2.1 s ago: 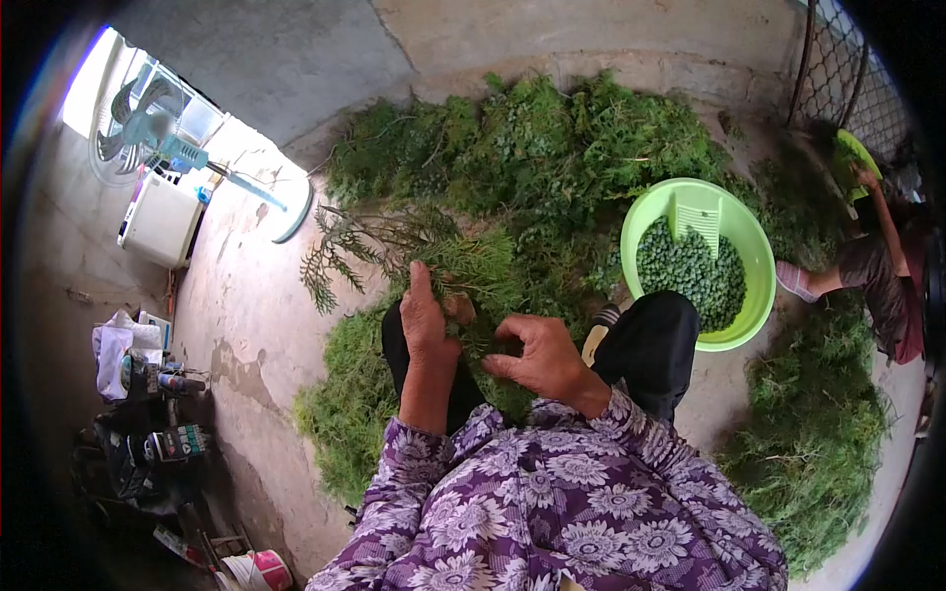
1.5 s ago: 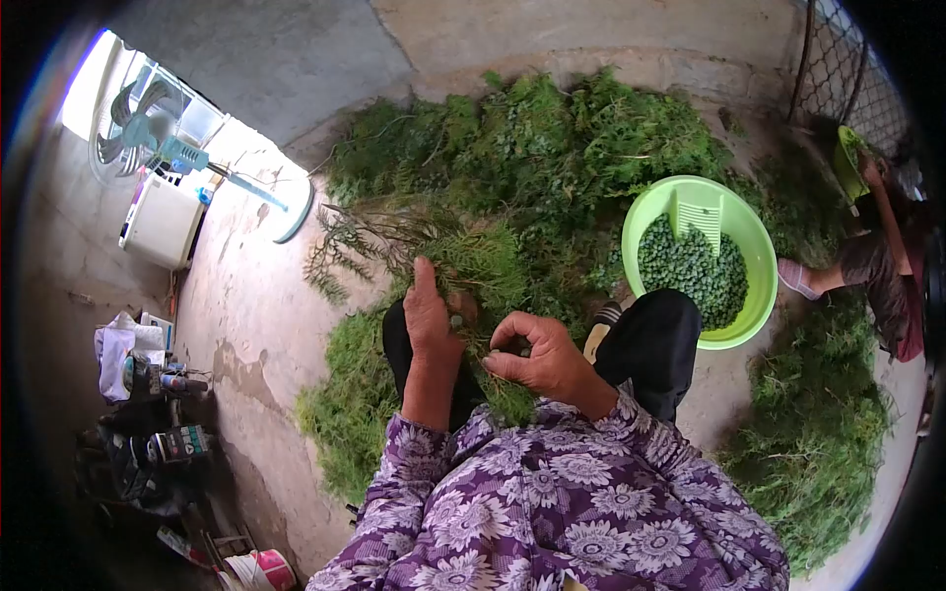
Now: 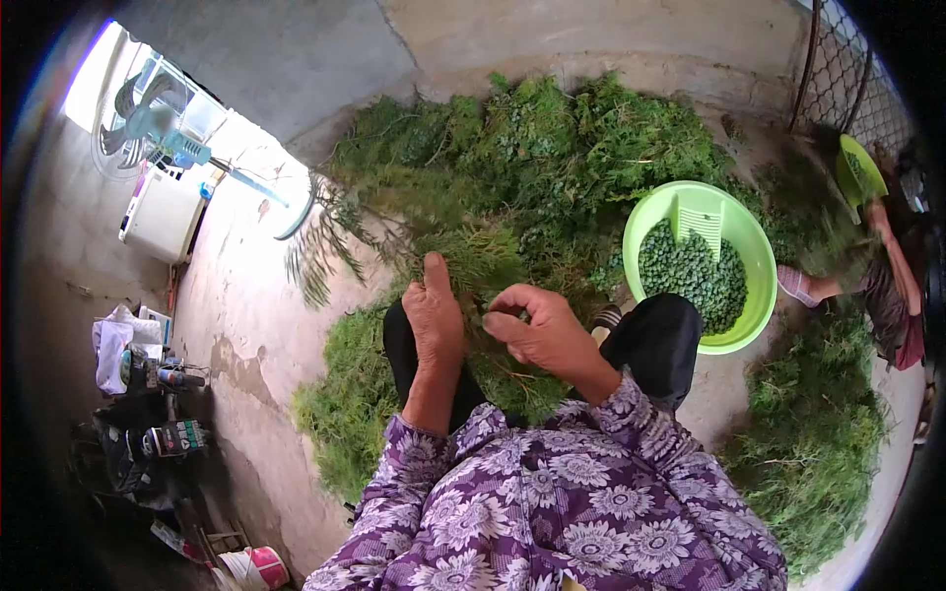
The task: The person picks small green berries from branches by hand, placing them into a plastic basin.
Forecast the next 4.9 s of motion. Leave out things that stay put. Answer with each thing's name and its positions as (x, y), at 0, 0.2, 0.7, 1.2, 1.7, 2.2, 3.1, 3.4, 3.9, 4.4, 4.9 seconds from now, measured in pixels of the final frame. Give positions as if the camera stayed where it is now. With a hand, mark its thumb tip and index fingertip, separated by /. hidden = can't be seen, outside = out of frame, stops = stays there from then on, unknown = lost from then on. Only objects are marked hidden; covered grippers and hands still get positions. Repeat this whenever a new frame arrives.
green cypress branch with berries: (451, 269) (442, 247) (473, 280) (440, 286) (443, 275) (463, 252) (529, 242) (516, 223) (481, 205) (441, 282) (459, 293)
left hand: (429, 256)/(438, 294) (441, 255)/(451, 290) (447, 254)/(473, 267) (392, 289)/(414, 247) (408, 262)/(425, 245) (449, 267)/(480, 277) (510, 309)/(503, 310) (495, 288)/(476, 261) (505, 310)/(448, 243) (494, 313)/(488, 285) (453, 276)/(471, 275)
right hand: (488, 319)/(490, 318) (477, 323)/(484, 324) (508, 325)/(506, 331) (521, 329)/(515, 331) (573, 286)/(570, 283) (687, 240)/(691, 232) (591, 252)/(607, 215) (580, 242)/(606, 202) (505, 277)/(502, 221) (455, 300)/(443, 249) (538, 302)/(539, 284)

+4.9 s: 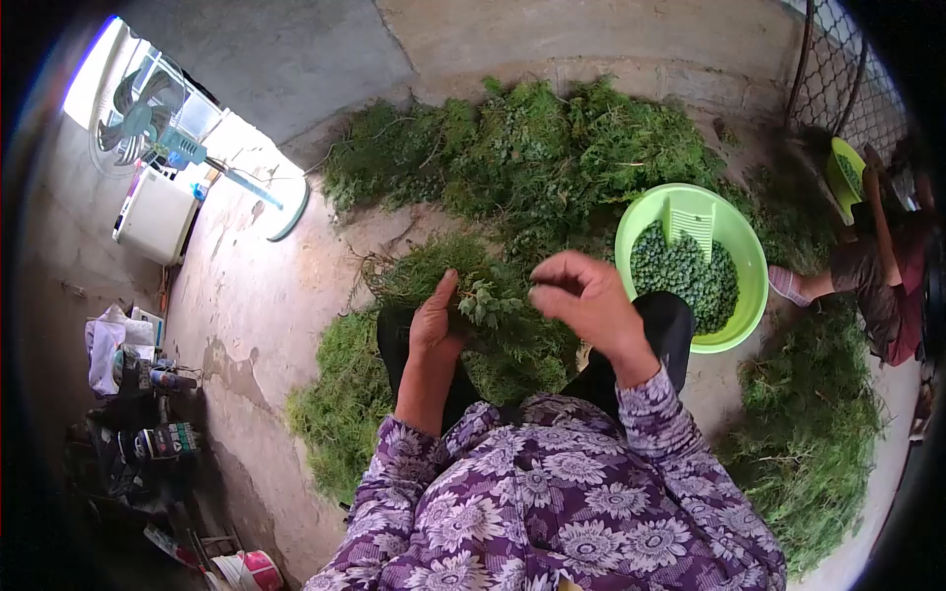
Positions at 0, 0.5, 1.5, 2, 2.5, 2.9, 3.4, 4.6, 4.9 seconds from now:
left hand: (450, 272)/(467, 271) (475, 280)/(468, 267) (482, 296)/(484, 284) (495, 301)/(499, 285) (479, 298)/(475, 278) (478, 290)/(476, 281) (456, 285)/(449, 276) (445, 270)/(446, 267) (460, 276)/(461, 269)
right hand: (535, 294)/(536, 276) (492, 330)/(496, 299) (506, 321)/(507, 311) (527, 291)/(529, 289) (507, 321)/(509, 301) (501, 321)/(502, 309) (532, 300)/(522, 297) (544, 302)/(532, 306) (517, 305)/(521, 294)

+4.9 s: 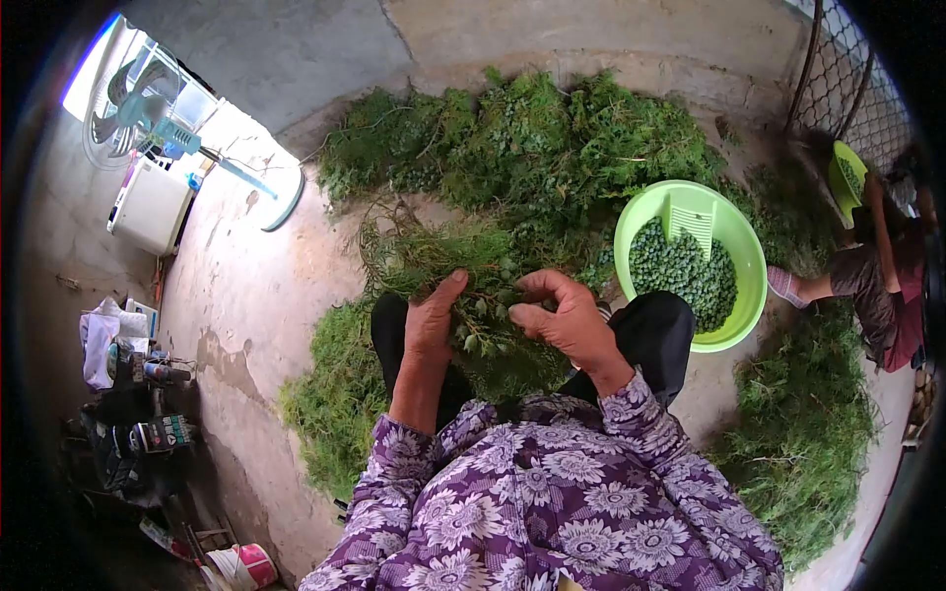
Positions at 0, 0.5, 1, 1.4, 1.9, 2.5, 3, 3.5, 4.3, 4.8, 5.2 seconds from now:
green cypress branch with berries: (455, 276) (458, 275) (427, 274) (448, 270) (459, 271) (465, 270) (469, 271) (460, 282) (449, 271) stops
left hand: (459, 274)/(459, 266) (472, 278)/(464, 266) (423, 259)/(426, 260) (463, 267)/(459, 276) (479, 275)/(478, 271) (474, 268)/(470, 268) (486, 278)/(488, 277) (438, 261)/(448, 260) (462, 266)/(444, 279) (465, 265)/(458, 276) (479, 270)/(473, 269)
right hand: (517, 306)/(521, 293) (502, 319)/(511, 290) (534, 333)/(528, 335) (517, 297)/(511, 307) (507, 313)/(513, 315) (527, 298)/(521, 299) (508, 322)/(509, 315) (698, 235)/(712, 220) (509, 330)/(517, 308) (517, 316)/(508, 308) (518, 331)/(514, 333)

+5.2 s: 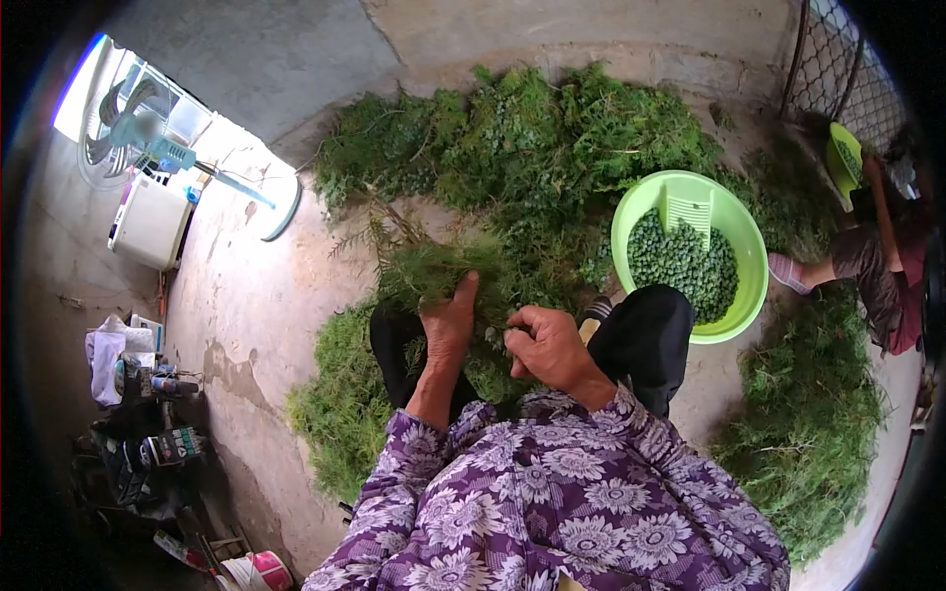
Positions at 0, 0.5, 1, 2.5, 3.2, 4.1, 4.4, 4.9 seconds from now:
green cypress branch with berries: (446, 276) (453, 267) (408, 277) (449, 272) (445, 272) (481, 267) (463, 264) (463, 255)
left hand: (469, 273)/(464, 272) (473, 262)/(466, 263) (406, 260)/(400, 277) (455, 257)/(455, 261) (443, 255)/(450, 261) (484, 269)/(491, 269) (469, 264)/(476, 265) (464, 270)/(461, 263)
right hand: (510, 333)/(507, 335) (524, 314)/(517, 319) (529, 324)/(518, 318) (481, 345)/(489, 338) (476, 348)/(467, 338) (494, 308)/(509, 304) (497, 304)/(509, 301) (515, 296)/(510, 307)

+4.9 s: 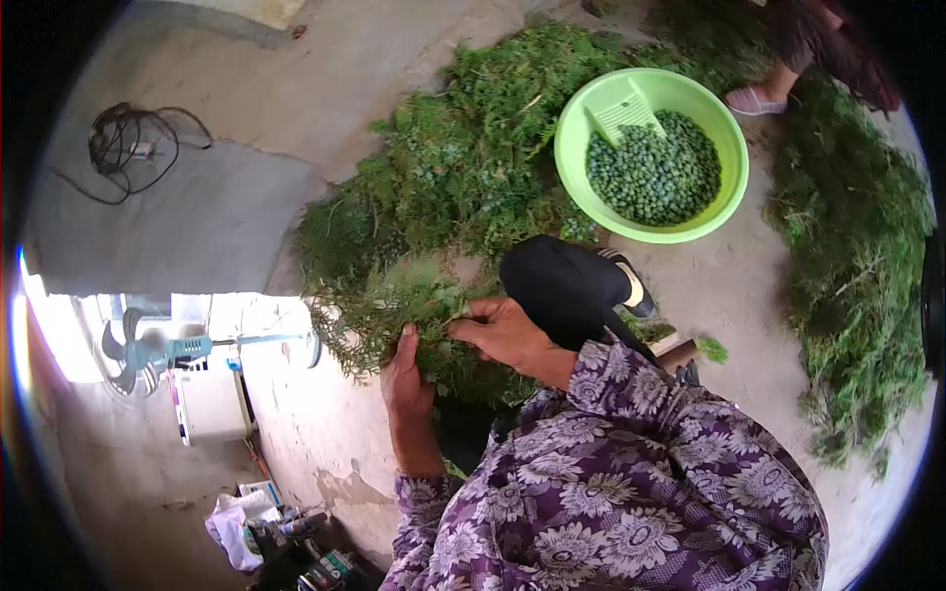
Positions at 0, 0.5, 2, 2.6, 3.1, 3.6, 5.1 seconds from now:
green cypress branch with berries: (402, 315) (382, 331) (383, 327) (386, 321) (388, 312) (395, 310) (441, 308)
left hand: (406, 327)/(410, 319) (382, 331)/(393, 326) (387, 326)/(399, 328) (394, 323)/(404, 322) (399, 313)/(408, 317) (424, 317)/(422, 308) (438, 299)/(449, 312)
right hand: (452, 326)/(457, 336) (439, 352)/(435, 353) (419, 377)/(416, 354) (432, 374)/(428, 357) (425, 364)/(430, 358) (414, 356)/(424, 345) (611, 130)/(612, 117)

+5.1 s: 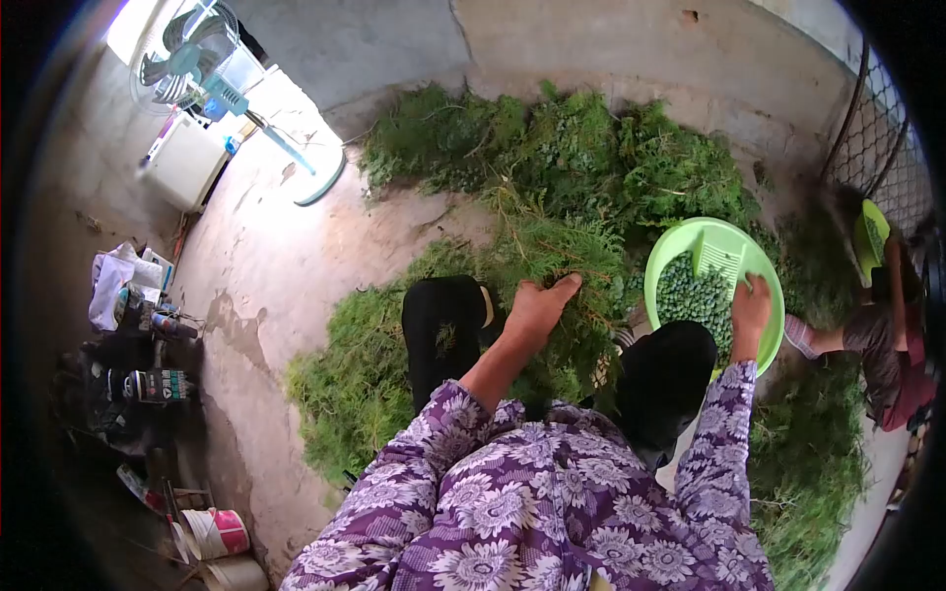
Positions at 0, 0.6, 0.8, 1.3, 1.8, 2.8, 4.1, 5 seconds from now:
green cypress branch with berries: (559, 278) (544, 276) (548, 276) (535, 264) (541, 251) (550, 238) (534, 251) (534, 251)
left hand: (576, 272)/(551, 284) (528, 253)/(537, 254) (536, 253)/(548, 257) (545, 266)/(549, 269) (554, 263)/(554, 264) (557, 252)/(563, 264) (531, 242)/(544, 243) (537, 249)/(540, 249)
right hand: (744, 279)/(749, 273) (728, 292)/(727, 290) (641, 306)/(643, 293) (581, 312)/(584, 301) (580, 314)/(579, 313) (584, 309)/(573, 320) (594, 318)/(586, 317) (587, 312)/(595, 298)

